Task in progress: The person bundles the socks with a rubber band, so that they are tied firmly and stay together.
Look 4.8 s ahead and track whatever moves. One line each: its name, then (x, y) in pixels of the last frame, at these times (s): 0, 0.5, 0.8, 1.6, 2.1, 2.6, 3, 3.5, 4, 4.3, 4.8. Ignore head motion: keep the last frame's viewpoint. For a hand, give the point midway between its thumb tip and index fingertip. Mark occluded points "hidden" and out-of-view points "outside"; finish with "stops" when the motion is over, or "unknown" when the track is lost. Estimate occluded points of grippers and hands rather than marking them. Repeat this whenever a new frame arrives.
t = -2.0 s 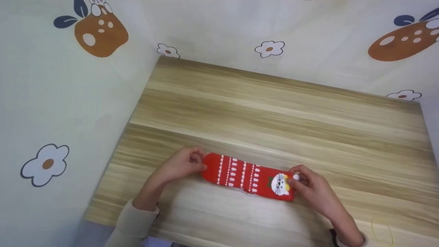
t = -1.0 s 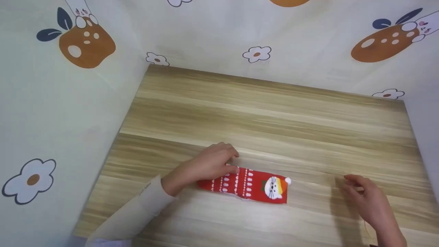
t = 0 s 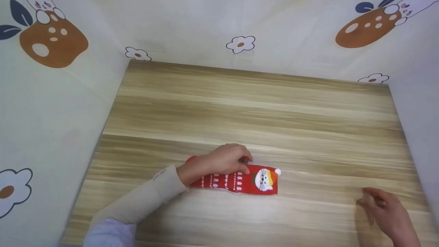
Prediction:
stack of red patterned and white socks: (232, 180) (232, 180) (232, 180) (242, 178) (247, 175) (246, 173) (246, 172) (246, 172) (249, 172) (252, 173) (255, 171)
yellow rubber band: (368, 211) (368, 211) (368, 211) (364, 202) (363, 195) (362, 186) (363, 186) (348, 180) (321, 174) (304, 169) (285, 161)
left hand: (249, 170) (251, 174) (249, 175) (257, 175) (262, 172) (262, 170) (262, 169) (263, 167) (269, 167) (274, 167) (277, 163)
right hand: (359, 194) (364, 202) (365, 206) (364, 205) (360, 189) (362, 182) (363, 179) (337, 178) (310, 175) (295, 171) (276, 166)

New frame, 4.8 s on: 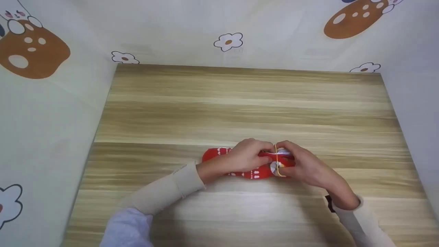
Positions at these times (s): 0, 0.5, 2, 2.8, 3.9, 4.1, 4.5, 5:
stack of red patterned and white socks: (249, 170) (250, 169) (257, 165) (256, 165) (266, 158) (259, 164) (258, 163) (256, 161)
left hand: (272, 161) (274, 156) (274, 146) (275, 150) (279, 159) (277, 149) (277, 150) (273, 144)
right hand: (271, 163) (272, 158) (274, 159) (282, 148) (288, 148) (287, 150) (290, 149) (287, 159)

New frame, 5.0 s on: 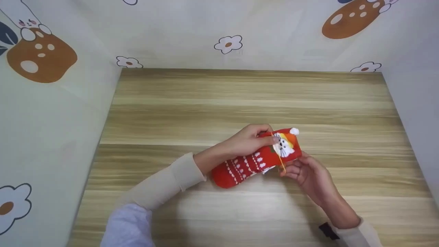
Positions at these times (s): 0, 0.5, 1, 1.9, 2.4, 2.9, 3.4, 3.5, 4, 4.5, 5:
stack of red patterned and white socks: (257, 160) (257, 161) (256, 158) (251, 152) (253, 153) (249, 149) (248, 157) (247, 161) (249, 169) (249, 179) (251, 195)
yellow rubber band: (279, 155) (281, 158) (277, 163) (276, 152) (277, 148) (279, 149) (283, 157) (284, 154) (281, 161) (282, 176) (281, 184)
left hand: (273, 143) (274, 142) (273, 138) (264, 126) (267, 129) (260, 124) (264, 136) (268, 143) (273, 159) (279, 153) (283, 161)
right hand: (288, 158) (277, 177) (264, 180) (280, 158) (283, 146) (282, 155) (267, 161) (269, 158) (268, 162) (267, 172) (262, 184)

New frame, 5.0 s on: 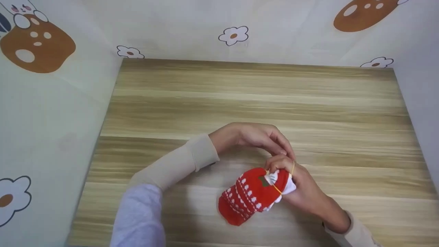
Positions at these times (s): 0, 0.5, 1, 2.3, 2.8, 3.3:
stack of red patterned and white socks: (252, 193) (254, 207) (253, 210) (268, 179) (270, 178) (260, 162)
yellow rubber band: (284, 183) (284, 187) (285, 179) (285, 164) (284, 159) (282, 160)
left hand: (287, 160) (284, 169) (271, 162) (273, 173) (275, 160) (257, 160)
right hand: (265, 182) (264, 192) (267, 192) (285, 166) (285, 160) (285, 158)

